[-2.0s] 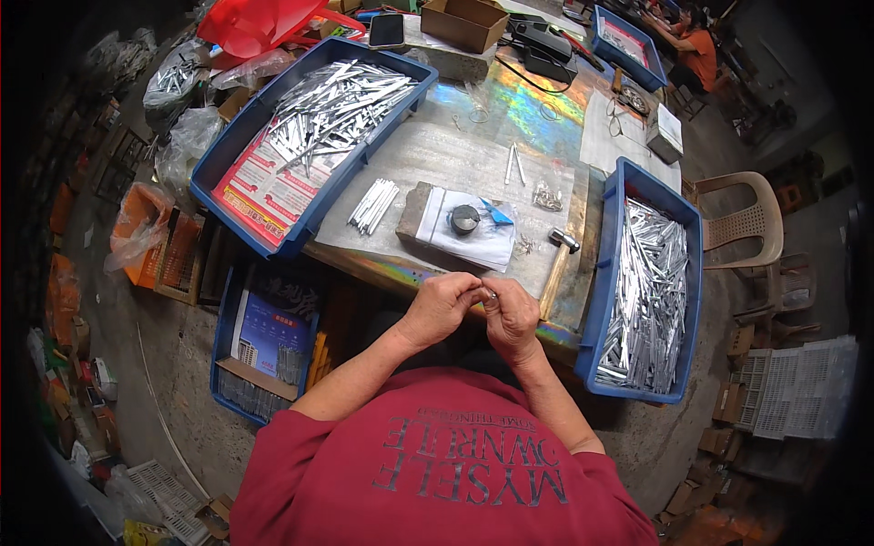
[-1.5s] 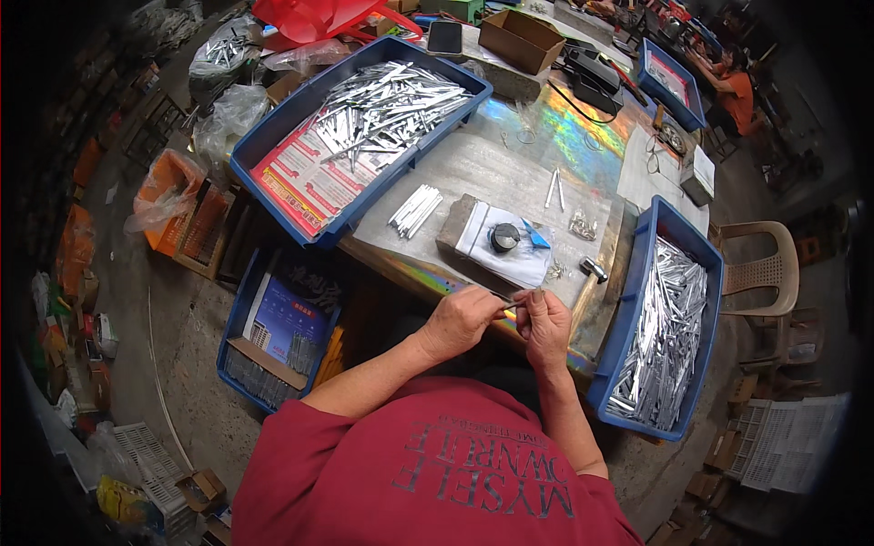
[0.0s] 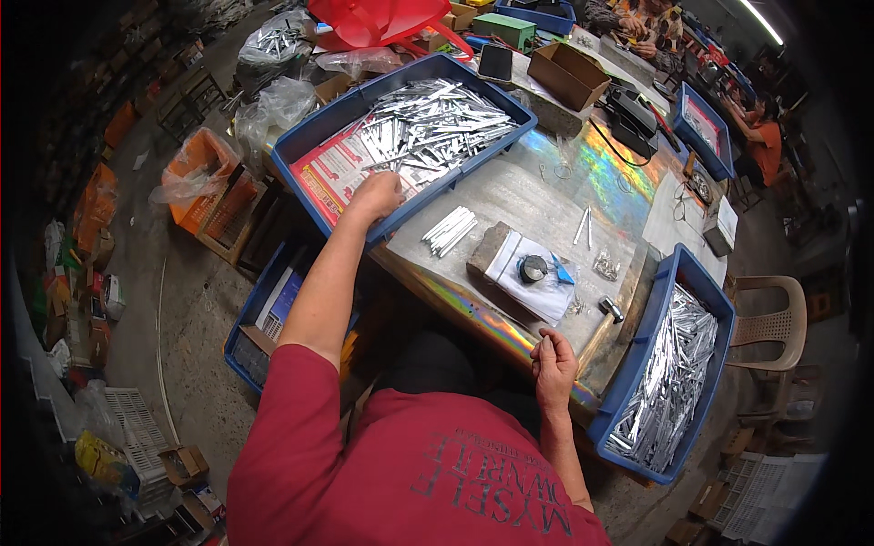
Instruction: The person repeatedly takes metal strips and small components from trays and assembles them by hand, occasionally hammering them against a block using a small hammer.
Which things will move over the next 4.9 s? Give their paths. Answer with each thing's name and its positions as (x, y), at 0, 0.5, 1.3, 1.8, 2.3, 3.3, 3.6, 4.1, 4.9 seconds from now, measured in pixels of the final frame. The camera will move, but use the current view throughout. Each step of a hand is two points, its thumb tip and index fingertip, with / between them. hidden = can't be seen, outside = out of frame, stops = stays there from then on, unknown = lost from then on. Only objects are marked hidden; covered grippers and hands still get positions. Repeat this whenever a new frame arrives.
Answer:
thin silver metal strip: hidden (458, 235) (521, 314) (510, 301) (510, 305) (526, 329) (516, 309) (512, 308) (506, 281)
left hand: (398, 201)/(395, 196) (458, 212)/(459, 214) (525, 326)/(528, 329) (518, 317)/(518, 320) (516, 319)/(515, 324) (533, 342)/(529, 350) (525, 319)/(525, 325) (520, 315)/(521, 320) (518, 289)/(520, 291)
right hand: (547, 338)/(542, 329) (539, 339)/(530, 335) (525, 343)/(514, 349) (566, 312)/(567, 312) (577, 321)/(577, 321) (540, 340)/(534, 345) (540, 339)/(529, 350) (537, 336)/(528, 350) (542, 325)/(532, 326)

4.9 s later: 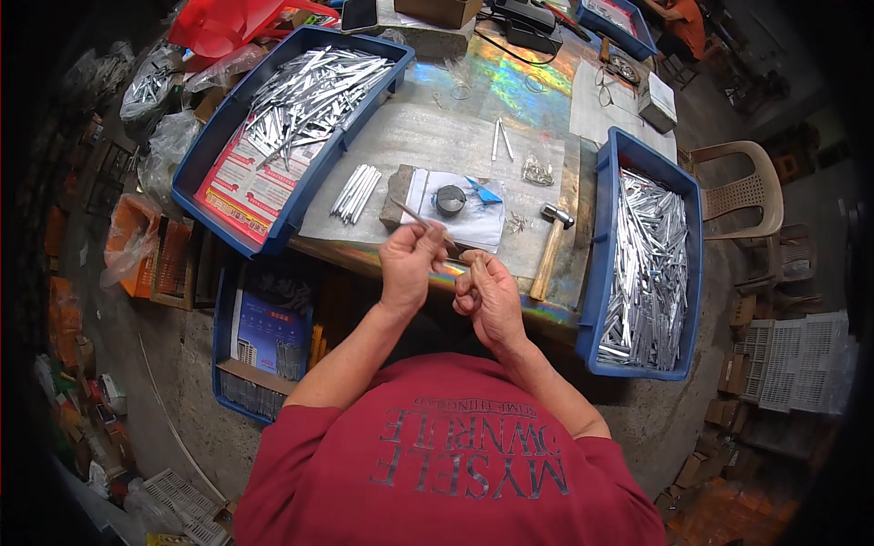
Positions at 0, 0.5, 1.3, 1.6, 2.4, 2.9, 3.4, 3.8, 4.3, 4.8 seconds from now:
small hammer with wooden handle: (550, 248) (550, 248) (550, 248) (550, 248) (550, 248) (558, 245) (545, 184) (547, 179) (559, 216) (559, 252)
thin silver metal strip: (425, 225) (426, 184) (431, 184) (450, 192) (457, 209) (459, 209) (459, 211) (460, 212) (460, 210) (455, 205)
left hand: (439, 228)/(443, 230) (439, 188)/(440, 188) (441, 189)/(443, 188) (453, 196)/(451, 191) (451, 197)/(449, 192) (455, 196)/(453, 193) (453, 198)/(451, 195) (453, 199)/(451, 196) (454, 198)/(452, 194) (454, 189)/(452, 187)

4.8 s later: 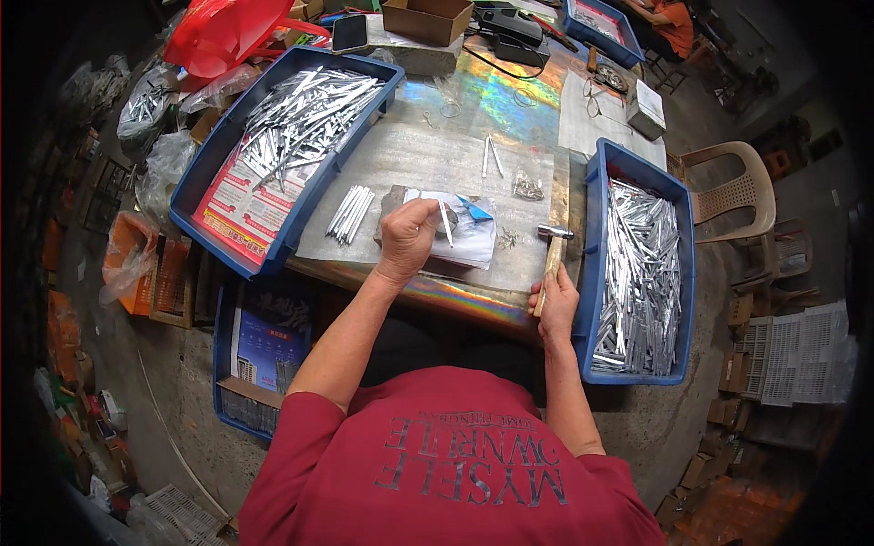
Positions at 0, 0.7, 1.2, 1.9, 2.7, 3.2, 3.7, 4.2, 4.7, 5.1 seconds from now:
thin silver metal strip: (447, 224) (441, 250) (450, 265) (446, 261) hidden hidden hidden hidden hidden hidden
thin silver metal strip: hidden hidden hidden hidden hidden hidden hidden (367, 208) (458, 289) (468, 300)
left hand: (445, 208)/(443, 206) (449, 242)/(448, 252) (457, 265)/(457, 272) (433, 265)/(428, 261) (344, 218)/(337, 222) (306, 202)/(302, 198) (296, 191)/(292, 193) (359, 223)/(357, 229) (449, 290)/(455, 286) (460, 321)/(457, 326)
right hand: (551, 272)/(552, 255) (485, 269)/(489, 252) (453, 269)/(454, 260) (479, 251)/(474, 237) (507, 272)/(495, 274) (508, 278)/(496, 281) (506, 279)/(497, 282) (489, 275)/(479, 275) (481, 264)/(471, 271) (483, 282)/(474, 283)

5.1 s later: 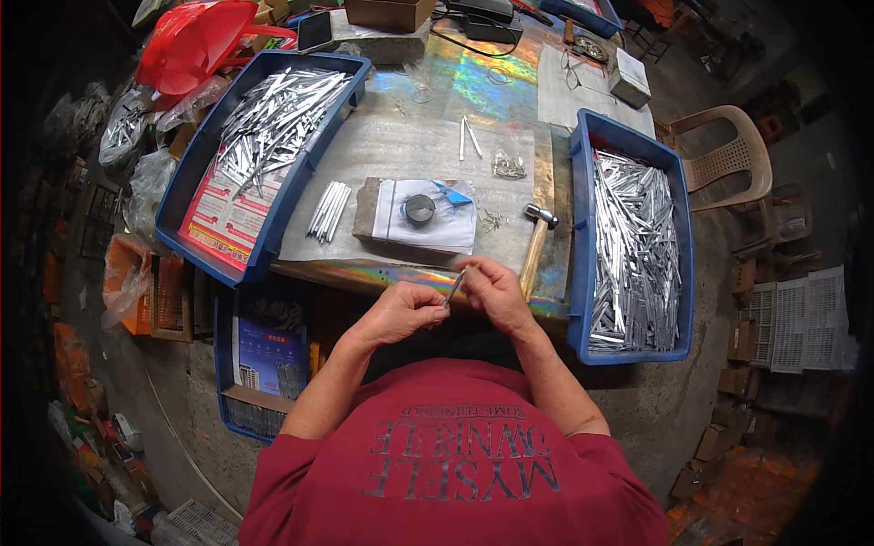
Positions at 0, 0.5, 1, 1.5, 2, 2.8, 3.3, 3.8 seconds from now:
thin silver metal strip: (455, 288) (444, 281) (439, 281) (442, 270) (444, 269) (412, 261) stops
left hand: (448, 310)/(446, 316) (443, 305)/(443, 308) (441, 303)/(443, 306) (449, 289)/(452, 294) (450, 284)/(452, 291) (420, 264)/(425, 264) (419, 265)/(424, 265) (424, 274)/(425, 268)
right hand: (468, 268)/(459, 269) (513, 213)/(515, 215) (517, 217)/(520, 215) (502, 242)/(498, 252) (458, 275)/(458, 281) (452, 278)/(452, 295) (450, 278)/(449, 295) (447, 277)/(442, 287)

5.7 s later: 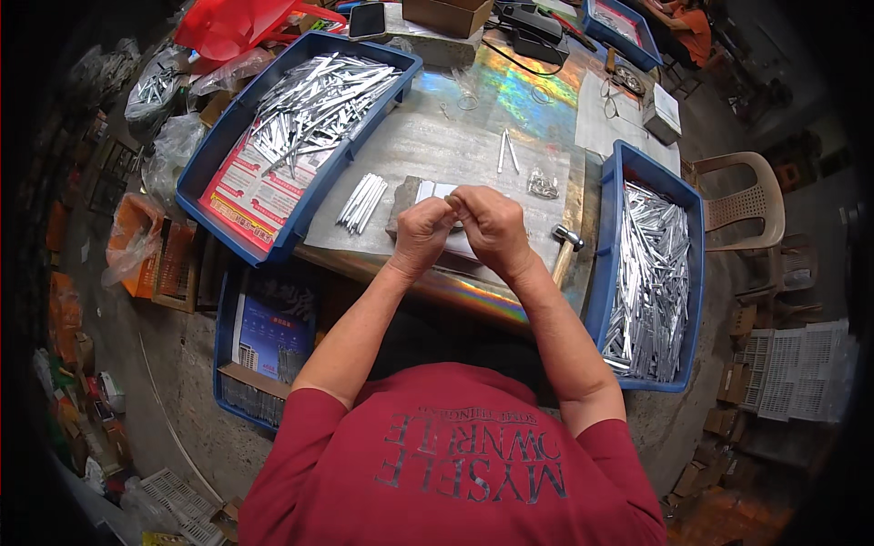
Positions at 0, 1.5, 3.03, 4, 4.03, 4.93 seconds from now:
small hammer with wooden handle: (561, 266) (518, 236) (558, 253) stops
thin silver metal strip: (452, 207) (465, 226) (459, 207) (489, 283) (489, 285) hidden
left hand: (456, 212)/(450, 215) (460, 210)/(458, 204) (455, 196)/(455, 195) (481, 275)/(480, 267) (482, 278)/(481, 270) (367, 210)/(363, 210)
right hand: (456, 203)/(456, 197) (520, 280)/(531, 236) (555, 259)/(558, 242) (486, 278)/(487, 266) (486, 280)/(487, 268) (500, 270)/(490, 261)

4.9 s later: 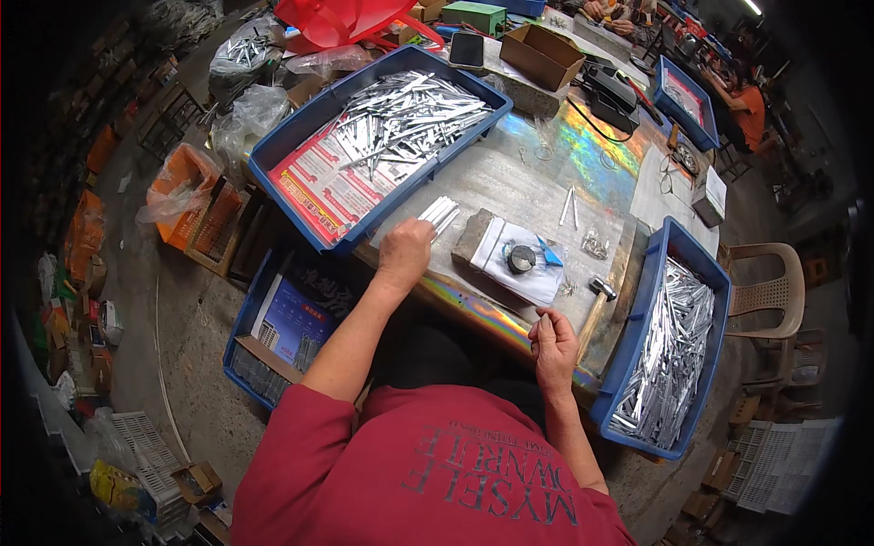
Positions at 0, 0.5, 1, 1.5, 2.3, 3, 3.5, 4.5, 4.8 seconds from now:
thin silver metal strip: hidden hidden hidden hidden (409, 185) (503, 320) (499, 329) (492, 323) (495, 323)
left hand: (436, 233)/(431, 232) (426, 222)/(421, 221) (383, 198)/(383, 194) (385, 192)/(384, 189) (378, 192)/(375, 192) (490, 319)/(496, 314) (487, 342)/(489, 336) stops

